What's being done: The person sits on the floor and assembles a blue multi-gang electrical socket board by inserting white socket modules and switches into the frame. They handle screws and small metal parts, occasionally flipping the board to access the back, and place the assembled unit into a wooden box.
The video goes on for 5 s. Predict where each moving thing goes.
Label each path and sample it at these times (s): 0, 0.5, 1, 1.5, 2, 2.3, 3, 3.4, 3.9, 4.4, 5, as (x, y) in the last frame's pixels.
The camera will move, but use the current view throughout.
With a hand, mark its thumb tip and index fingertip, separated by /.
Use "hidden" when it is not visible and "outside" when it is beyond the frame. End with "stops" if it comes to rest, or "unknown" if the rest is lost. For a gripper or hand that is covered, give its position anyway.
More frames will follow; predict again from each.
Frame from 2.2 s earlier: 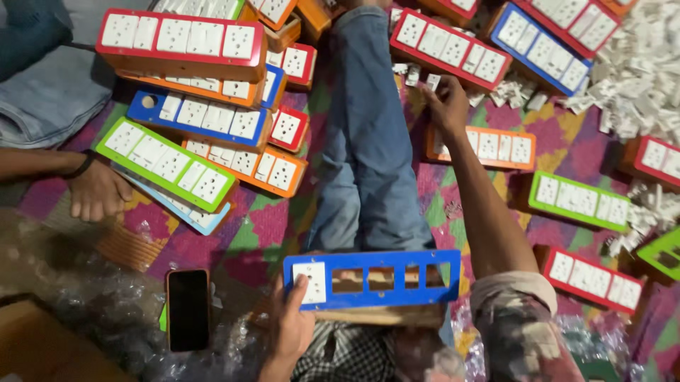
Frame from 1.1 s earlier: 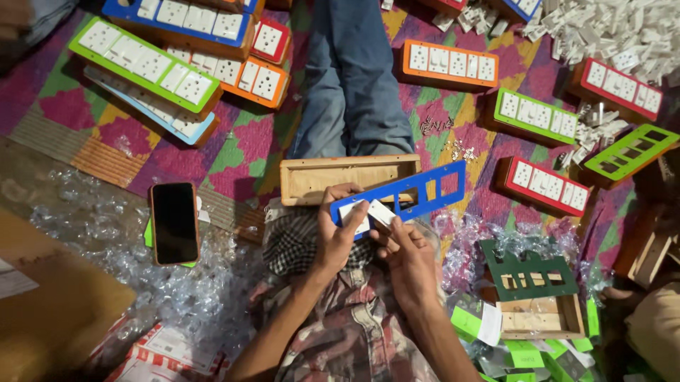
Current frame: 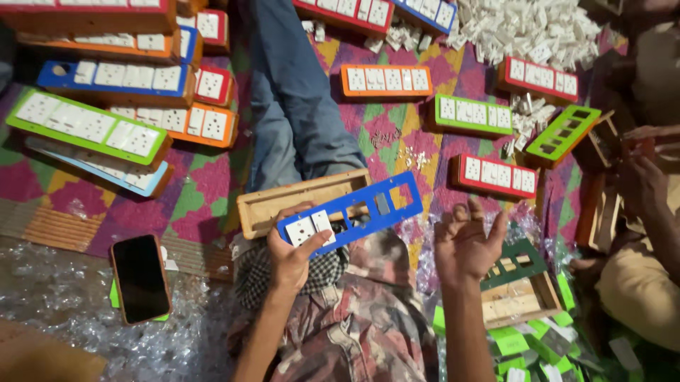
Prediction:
blue socket board faceplate: (351, 215) (351, 218) (353, 219) (358, 226) (365, 242) (361, 243) (350, 231) stops
white switch module: (323, 226) (323, 226) (329, 227) (333, 231) (334, 242) (338, 243) (334, 237) stops
left hand: (327, 234)/(307, 210) (329, 236)/(308, 211) (335, 238)/(314, 213) (335, 241)/(314, 219) (331, 242)/(312, 223) stops
right hand: (502, 213)/(469, 207) (368, 147)/(376, 140) (372, 144)/(375, 147) (374, 148)/(374, 146) (420, 127)/(420, 126) (425, 205)/(422, 195) (351, 237)/(347, 228) stops

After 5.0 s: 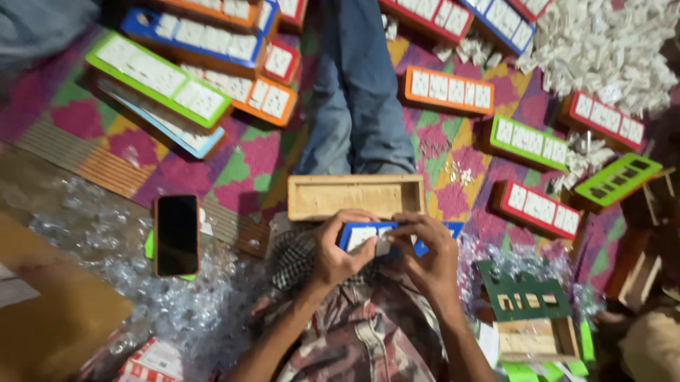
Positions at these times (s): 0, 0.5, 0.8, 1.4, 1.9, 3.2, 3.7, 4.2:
blue socket board faceplate: (399, 236) (400, 239) (395, 236) (427, 243) (431, 242) (385, 194) (386, 192) (374, 191)
white switch module: (382, 238) (386, 248) (378, 237) (395, 240) (391, 237) (379, 230) (380, 229) (373, 227)
left hand: (374, 236)/(365, 221) (382, 241)/(370, 228) (368, 224)/(358, 215) (384, 243)/(364, 208) (395, 265)/(393, 225) (349, 216)/(398, 217) (348, 214)/(401, 218) (347, 221)/(371, 212)
right hand: (395, 240)/(394, 231) (389, 237)/(401, 221) (392, 231)/(404, 208) (484, 233)/(473, 233) (500, 232)/(487, 233) (469, 176)/(474, 174) (479, 192)/(480, 192) (397, 240)/(400, 227)

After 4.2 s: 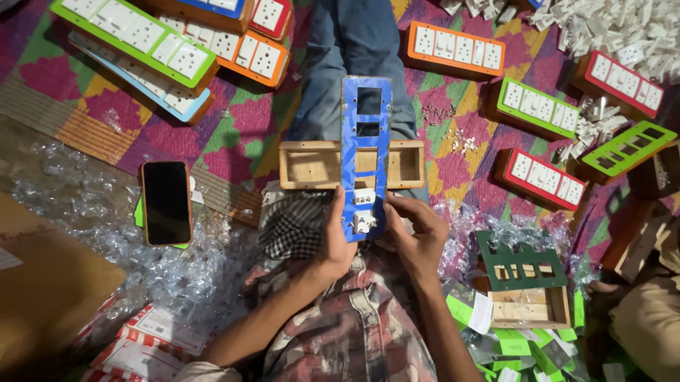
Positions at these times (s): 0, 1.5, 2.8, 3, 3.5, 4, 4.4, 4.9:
left hand: (337, 190)/(362, 181) (334, 188)/(367, 184) (329, 184)/(362, 182) (330, 186)/(361, 181) (328, 185)/(359, 180) (328, 185)/(360, 181) (372, 214)/(364, 186) (364, 199)/(363, 188)
right hand: (389, 209)/(392, 197) (376, 222)/(386, 205) (369, 220)/(375, 207) (370, 223)/(379, 198) (370, 221)/(378, 198) (370, 219)/(379, 209) (427, 191)/(430, 185) (426, 124)/(431, 117)

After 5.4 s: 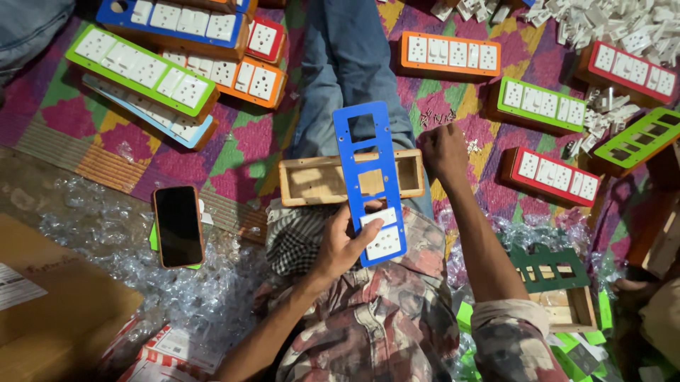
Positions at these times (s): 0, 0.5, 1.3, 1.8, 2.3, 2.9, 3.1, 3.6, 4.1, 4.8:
blue socket board faceplate: (370, 181) (372, 183) (375, 183) (386, 186) (384, 187) (388, 188) (386, 188) (366, 180) (362, 183) (356, 237)
white switch module: (378, 219) (378, 222) (377, 224) (380, 230) (378, 230) (378, 231) (377, 231) (374, 229) (388, 224) (393, 252)
left hand: (380, 225)/(376, 207) (379, 227)/(377, 212) (380, 231)/(377, 212) (386, 234)/(380, 215) (384, 233)/(378, 215) (384, 235)/(380, 217) (382, 237)/(379, 218) (378, 234)/(368, 208) (382, 239)/(330, 203) (382, 271)/(396, 240)
right hand: (422, 133)/(432, 130) (454, 141)/(453, 135) (395, 228)/(397, 222) (394, 229)/(417, 222) (392, 232)/(413, 223) (390, 233)/(413, 225) (389, 232)/(411, 223) (390, 225)/(391, 219) (413, 215)/(403, 208) (408, 221)/(406, 215)

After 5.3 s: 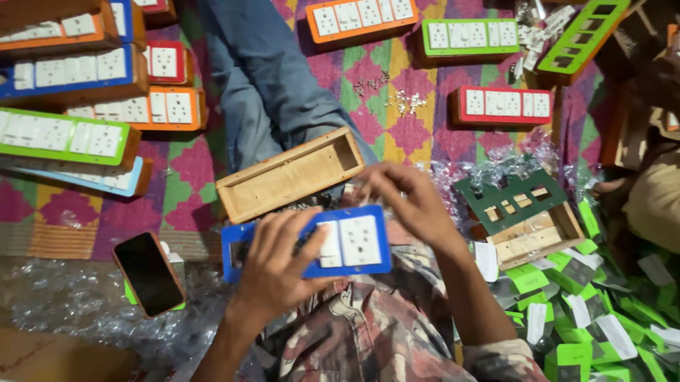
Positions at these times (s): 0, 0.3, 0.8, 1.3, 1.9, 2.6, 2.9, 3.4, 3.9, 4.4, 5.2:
blue socket board faceplate: (306, 244) (246, 213) (310, 211) (315, 211) (322, 212) stops
white switch module: (329, 244) (242, 205) (300, 187) (308, 189) (317, 191) stops
left hand: (342, 280)/(324, 227) (201, 237)/(278, 188) (267, 199)/(329, 181) (270, 217)/(339, 173) (290, 221)/(332, 180) (292, 217)/(333, 181) (291, 219)/(331, 183) (294, 211)/(325, 190) (289, 220)/(332, 185) (291, 218)/(333, 188) (289, 215)/(327, 184)
right hand: (373, 181)/(361, 184) (414, 114)/(418, 111) (405, 109)/(412, 106) (414, 124)/(415, 124) (341, 190)/(339, 175) (337, 183)/(337, 176) (335, 188)/(340, 182) (330, 207)/(334, 194) (335, 189)/(337, 181) (335, 189)/(343, 181) (332, 209)/(332, 188)

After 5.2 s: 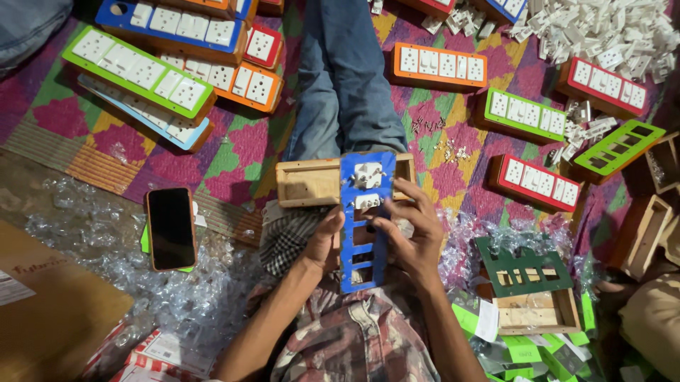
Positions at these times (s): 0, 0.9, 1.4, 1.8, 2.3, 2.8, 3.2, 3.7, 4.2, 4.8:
blue socket board faceplate: (364, 222) (363, 222) (362, 224) (363, 222) (361, 219) (360, 220) (356, 220) (354, 221) (355, 222) (338, 214)
left hand: (339, 214)/(375, 199) (338, 215)/(371, 198) (340, 217)/(368, 199) (337, 217)/(367, 202) (340, 212)/(369, 189) (337, 211)/(364, 188) (333, 212)/(365, 197) (331, 216)/(358, 200) (331, 216)/(360, 205) (343, 217)/(331, 189)
right hand: (375, 222)/(384, 203) (371, 224)/(386, 203) (370, 220)/(381, 199) (372, 220)/(386, 201) (373, 208)/(380, 187) (369, 207)/(376, 188) (366, 208)/(375, 193) (363, 211)/(373, 197) (365, 215)/(373, 205) (365, 267)/(368, 225)

